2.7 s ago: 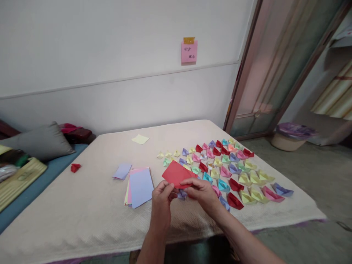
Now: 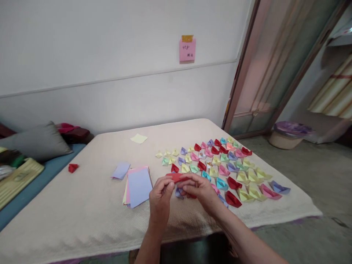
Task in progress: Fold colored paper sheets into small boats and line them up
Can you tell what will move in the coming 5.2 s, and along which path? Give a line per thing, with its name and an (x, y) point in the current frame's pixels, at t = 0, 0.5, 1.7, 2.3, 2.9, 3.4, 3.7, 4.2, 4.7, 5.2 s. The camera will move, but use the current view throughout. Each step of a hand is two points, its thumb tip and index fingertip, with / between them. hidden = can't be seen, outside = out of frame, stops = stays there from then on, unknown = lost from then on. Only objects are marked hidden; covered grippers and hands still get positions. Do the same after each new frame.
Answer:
left hand: (173, 183)/(176, 183) (175, 186)/(176, 181) (180, 186)/(162, 172) (180, 187)/(176, 179) (176, 185)/(171, 175) stops
right hand: (183, 186)/(181, 177) (184, 181)/(186, 186) (188, 177)/(191, 167) (183, 186)/(183, 174) (185, 185)/(187, 174) stops

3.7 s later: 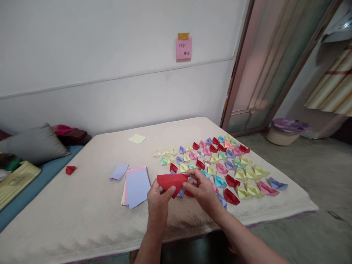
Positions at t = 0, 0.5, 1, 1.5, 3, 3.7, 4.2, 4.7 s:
red paper sheet: (172, 182) (171, 182) (171, 182) (173, 182) (178, 188) stops
left hand: (175, 185)/(170, 177) (174, 184)/(170, 177) (174, 185)/(169, 177) (175, 185)/(169, 177) (171, 186)/(169, 180) (168, 185)/(171, 179) (173, 189)/(173, 180) (172, 187)/(174, 187)
right hand: (184, 182)/(186, 176) (185, 183)/(185, 177) (186, 183)/(186, 178) (184, 183)/(185, 175) (183, 185)/(184, 183) (186, 184)/(184, 186) (185, 184)/(183, 180) (188, 179)/(185, 182)

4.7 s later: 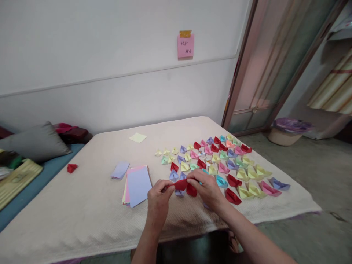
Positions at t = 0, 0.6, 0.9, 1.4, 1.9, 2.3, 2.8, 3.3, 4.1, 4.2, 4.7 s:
red paper sheet: (180, 186) (182, 193) (184, 187) (181, 193) (181, 186) (178, 188) (176, 189) (179, 196) (182, 191) (182, 189) (181, 192)
left hand: (173, 186)/(175, 186) (180, 188)/(182, 190) (175, 185)/(176, 186) (177, 188)/(178, 189) (170, 182)/(166, 177) (168, 182)/(169, 181) (172, 183)/(175, 186) (174, 182)/(173, 188) (174, 183)/(174, 193) (171, 181)/(172, 190) (172, 186)/(174, 183)
right hand: (189, 179)/(186, 182) (186, 184)/(191, 188) (192, 177)/(194, 183) (183, 187)/(182, 192) (184, 182)/(185, 188) (182, 185)/(181, 190) (180, 187)/(180, 193) (180, 190)/(180, 195) (183, 186)/(184, 189) (184, 185)/(184, 185) (182, 189)/(179, 186)

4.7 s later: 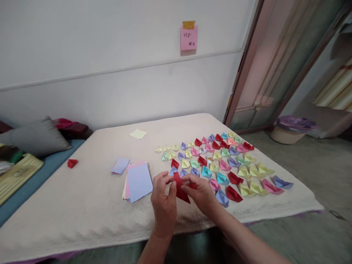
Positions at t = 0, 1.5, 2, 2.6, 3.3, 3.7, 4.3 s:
red paper sheet: (181, 188) (180, 191) (178, 194) (182, 194) (182, 196) (183, 201) (185, 202)
left hand: (173, 182)/(174, 179) (179, 182)/(170, 172) (174, 181)/(175, 182) (175, 182)/(175, 179) (174, 181)/(175, 180) (174, 187)/(175, 189) (176, 191)/(176, 192)
right hand: (183, 186)/(179, 182) (180, 187)/(178, 184) (179, 189)/(177, 184) (181, 187)/(180, 181) (180, 189)/(178, 180) (181, 194)/(176, 182) (183, 196)/(176, 183)

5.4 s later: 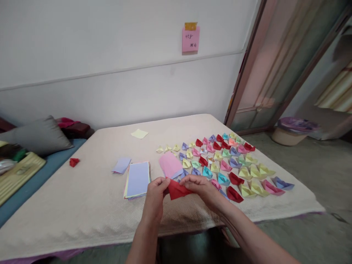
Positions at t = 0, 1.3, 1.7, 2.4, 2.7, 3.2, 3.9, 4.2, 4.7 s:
red paper sheet: (178, 190) (181, 196) (183, 198) (183, 200) (183, 201) (183, 202) (184, 206) (185, 208) (187, 202)
left hand: (171, 178)/(169, 187) (179, 185)/(179, 185) (180, 185)/(180, 185) (180, 184)/(180, 185) (180, 184)/(180, 186) (178, 186)/(182, 186) (180, 191)/(180, 184) (179, 194)/(181, 193) (178, 185)/(179, 199)
right hand: (186, 185)/(181, 184) (183, 188)/(183, 191) (183, 190)/(183, 192) (182, 190)/(182, 191) (182, 190)/(182, 192) (183, 190)/(184, 193) (183, 195)/(184, 197) (182, 198)/(185, 200) (181, 190)/(188, 196)

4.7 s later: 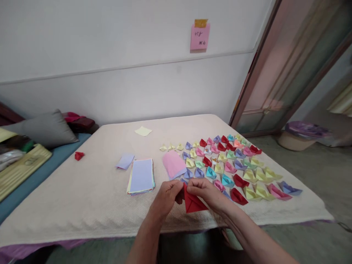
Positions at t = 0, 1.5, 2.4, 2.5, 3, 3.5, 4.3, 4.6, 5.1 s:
red paper sheet: (191, 201) (181, 176) (178, 180) (178, 181) (185, 182) (187, 187) (190, 179) (190, 181) (187, 179)
left hand: (183, 183)/(183, 198) (172, 174)/(171, 168) (170, 180)/(170, 175) (170, 179)/(170, 173) (180, 184)/(181, 172) (188, 188)/(185, 170) (189, 184)/(183, 174) (185, 181)/(184, 178) (183, 184)/(185, 182)
right hand: (186, 188)/(192, 195) (193, 179)/(189, 178) (194, 185)/(186, 184) (194, 187)/(186, 185) (190, 185)/(188, 190) (190, 183)/(188, 180) (195, 180)/(193, 171) (194, 182)/(190, 173) (196, 184)/(192, 181)

